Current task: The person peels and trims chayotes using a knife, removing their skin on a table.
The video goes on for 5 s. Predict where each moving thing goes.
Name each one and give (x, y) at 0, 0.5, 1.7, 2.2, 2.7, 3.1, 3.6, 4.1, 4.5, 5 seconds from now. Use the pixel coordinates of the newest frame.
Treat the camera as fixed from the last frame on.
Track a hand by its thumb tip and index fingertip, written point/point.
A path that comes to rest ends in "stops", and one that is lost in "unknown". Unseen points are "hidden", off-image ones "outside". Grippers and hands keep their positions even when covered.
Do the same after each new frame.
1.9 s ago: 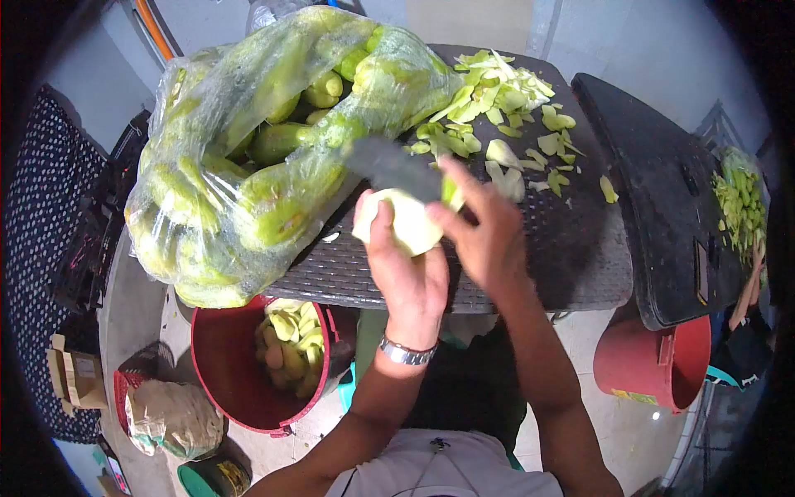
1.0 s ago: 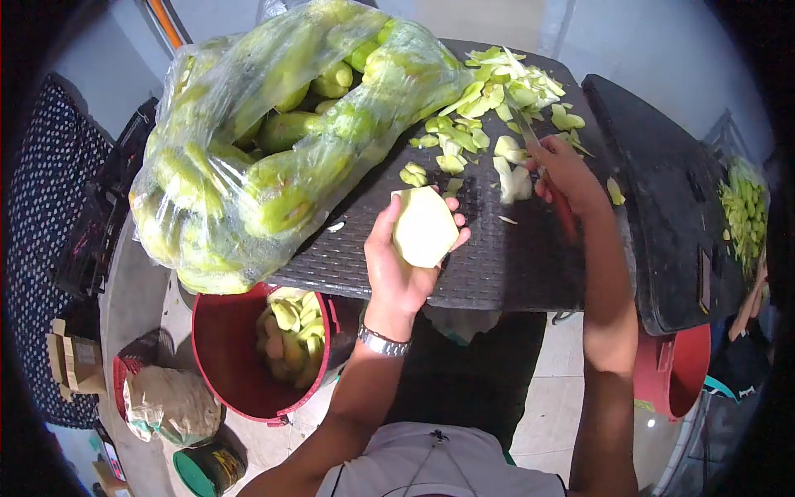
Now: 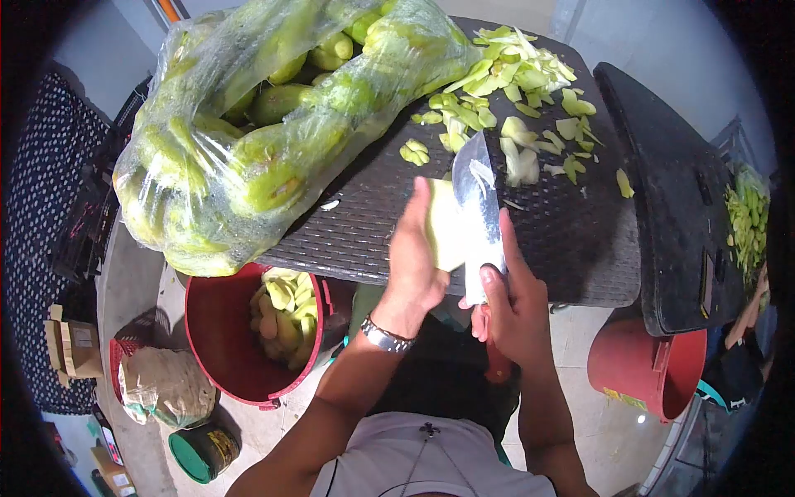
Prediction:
large knife with red-brown handle: (482, 242) (483, 241) (435, 240) (488, 194) (433, 239) (426, 243) (462, 209) (518, 183) (554, 176) (571, 176)
peeled pale chayote half: (445, 224) (458, 230) (447, 210) (446, 200) (429, 191) (431, 198) (439, 212) (419, 219) (280, 311) hidden
left hand: (416, 179)/(458, 185) (428, 184)/(478, 194) (396, 191)/(436, 172) (394, 169)/(441, 168) (378, 167)/(428, 157) (382, 173)/(430, 163) (390, 185)/(439, 177) (388, 179)/(430, 178) (293, 317)/(287, 297) (283, 173)/(273, 157)
right hand: (490, 275)/(503, 216) (488, 268)/(503, 215) (451, 301)/(453, 257) (488, 224)/(493, 197) (443, 301)/(449, 249) (444, 301)/(444, 253) (474, 238)/(472, 209) (501, 230)/(521, 201) (547, 187)/(563, 149) (575, 171)/(566, 168)

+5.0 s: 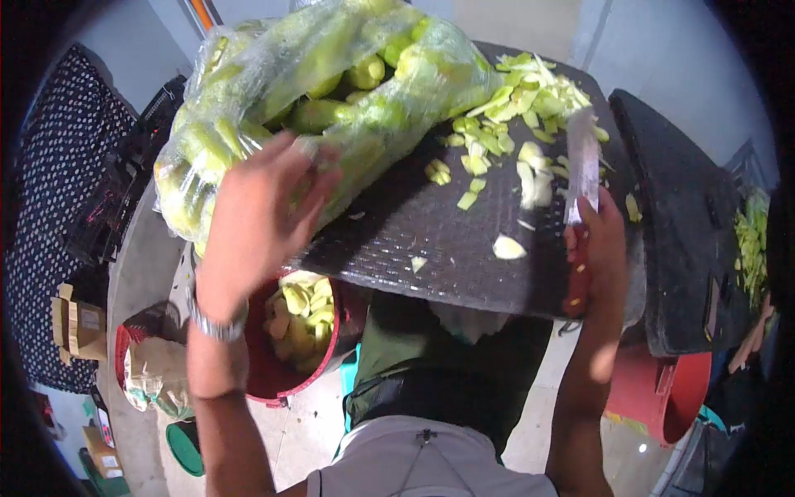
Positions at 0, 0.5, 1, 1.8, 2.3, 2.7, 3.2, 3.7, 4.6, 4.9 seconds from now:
large knife with red-brown handle: (580, 199) (595, 242) (550, 232) (546, 213) (475, 234) (527, 236) (572, 281) (625, 175) (566, 219) (596, 223)
whole green chayote: hidden hidden (365, 102) (474, 243) (478, 249) (361, 250) (326, 284) (336, 293) (479, 272) (481, 256)
left hand: (326, 181)/(317, 165) (378, 119)/(391, 104) (391, 98)/(380, 103) (491, 278)/(479, 238) (492, 268)/(474, 237) (383, 260)/(382, 239) (351, 301)/(347, 270) (360, 308)/(357, 280) (450, 241)/(472, 242) (502, 288)/(504, 240)
right hand: (583, 194)/(576, 191) (594, 262)/(588, 239) (565, 249)/(545, 237) (530, 260)/(552, 273) (503, 282)/(537, 287) (540, 260)/(569, 273) (595, 287)/(618, 293) (619, 199)/(615, 245) (582, 240)/(550, 280) (590, 262)/(561, 293)

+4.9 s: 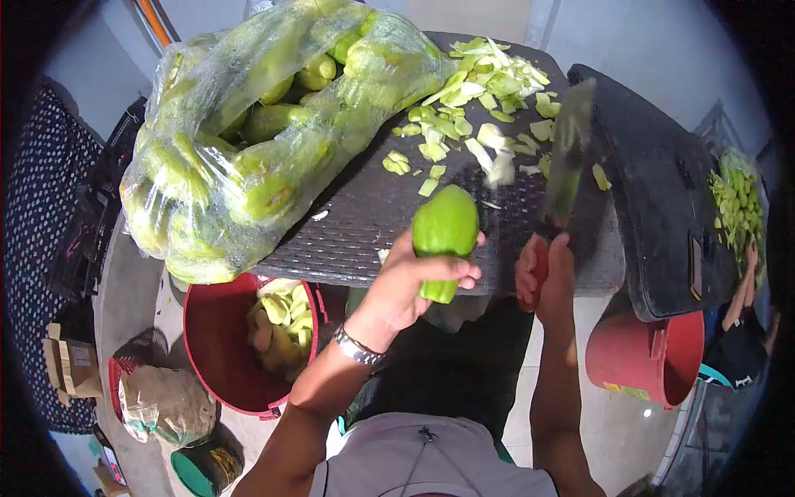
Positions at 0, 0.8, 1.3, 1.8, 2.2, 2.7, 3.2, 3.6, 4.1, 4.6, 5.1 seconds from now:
large knife with red-brown handle: (560, 193) (418, 262) (435, 241) (526, 163) (415, 266) (491, 168) (403, 253) (431, 238) (493, 174) (516, 156) (421, 286)
whole green chayote: (443, 239) (448, 223) (442, 227) (419, 223) (425, 224) (425, 231) (426, 226) (428, 244) (422, 242) (433, 237) (445, 226)
left hand: (468, 268)/(466, 221) (471, 258)/(432, 204) (453, 257)/(443, 216) (436, 255)/(417, 210) (423, 228)/(424, 207) (458, 273)/(435, 213) (380, 195)/(442, 215) (390, 202)/(445, 234) (381, 197)/(440, 222) (406, 193)/(457, 200) (419, 190)/(457, 201)
right hand: (558, 232)/(534, 267) (438, 302)/(487, 280) (457, 279)/(504, 265) (540, 187)/(554, 221) (453, 300)/(505, 276) (512, 195)/(536, 232) (436, 289)/(487, 268) (462, 271)/(507, 252) (512, 199)/(535, 222) (537, 181)/(540, 231) (448, 324)/(499, 299)

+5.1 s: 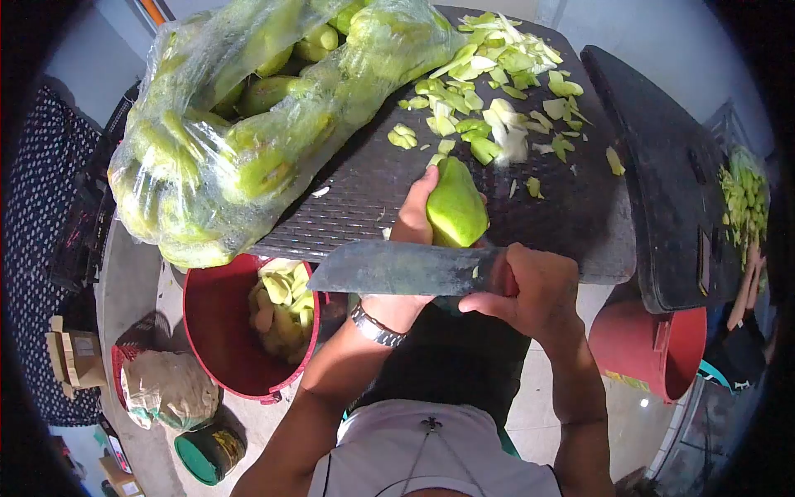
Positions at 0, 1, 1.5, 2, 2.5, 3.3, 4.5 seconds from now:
large knife with red-brown handle: (429, 270) (440, 230) (434, 227) (436, 208) (534, 103) (397, 230) (411, 215)
whole green chayote: (456, 205) (453, 199) (451, 202) (453, 218) (428, 199) (431, 186) (441, 188)
left hand: (428, 165)/(468, 179) (417, 176)/(451, 180) (414, 180)/(449, 181) (416, 189)/(451, 189) (390, 164)/(432, 164) (402, 162)/(437, 168) (410, 182)/(423, 178)
right hand: (458, 311)/(511, 285) (474, 270)/(518, 257) (467, 263)/(507, 249) (474, 241)/(507, 239) (552, 113)/(549, 174) (434, 277)/(485, 262) (455, 250)/(485, 243)

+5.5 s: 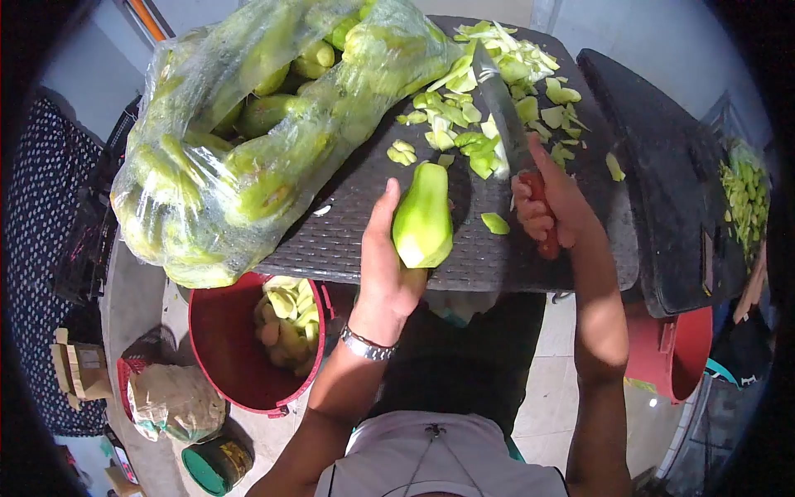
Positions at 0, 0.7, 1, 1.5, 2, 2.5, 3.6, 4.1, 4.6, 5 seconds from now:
large knife with red-brown handle: (515, 143) (445, 195) (415, 232) (481, 143) (400, 236) (407, 237) (386, 248) (388, 253) (402, 234) (440, 177)
whole green chayote: (424, 217) (436, 234) (442, 214) (427, 229) (437, 201) (437, 205) (428, 204) (428, 205) (430, 208) (425, 224)
left hand: (394, 187)/(432, 184) (407, 203)/(431, 198) (409, 195)/(432, 196) (399, 199)/(437, 204) (405, 183)/(447, 188) (401, 192)/(433, 194) (395, 176)/(437, 195) (395, 186)/(434, 193) (388, 191)/(425, 187) (392, 191)/(430, 186)
right hand: (516, 152)/(530, 200) (468, 242)/(509, 242) (452, 271)/(492, 260) (496, 167)/(516, 190) (443, 280)/(495, 271) (452, 273)/(492, 262) (429, 291)/(474, 275) (431, 287)/(480, 271) (451, 271)/(492, 259) (473, 215)/(504, 227)

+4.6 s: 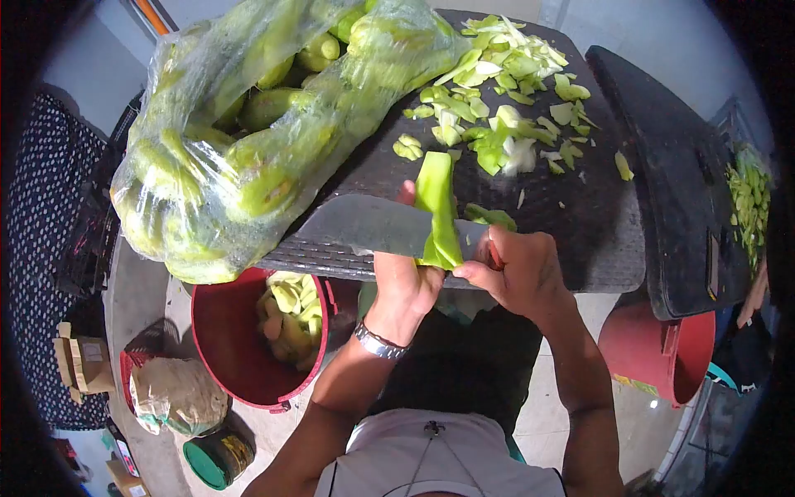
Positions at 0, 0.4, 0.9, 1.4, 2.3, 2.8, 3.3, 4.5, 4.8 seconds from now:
large knife with red-brown handle: (407, 231) (447, 173) (471, 151) (396, 253) (422, 230) (530, 125) (391, 245) (523, 136) (450, 186)
whole green chayote: (436, 205) (431, 221) (432, 204) (435, 200) (438, 203) (437, 217) (434, 201) (429, 215) (430, 211)
left hand: (393, 187)/(431, 183) (397, 187)/(437, 182) (401, 172)/(437, 174) (404, 176)/(444, 179) (398, 184)/(436, 184) (407, 183)/(448, 185) (406, 183)/(436, 183) (395, 184)/(439, 184) (401, 177)/(433, 179)
right hand: (457, 269)/(499, 259) (481, 213)/(511, 225) (497, 194)/(522, 225) (438, 301)/(487, 276) (466, 266)/(508, 254) (539, 149)/(545, 191) (437, 290)/(484, 278) (534, 139)/(540, 196) (470, 234)/(501, 248)

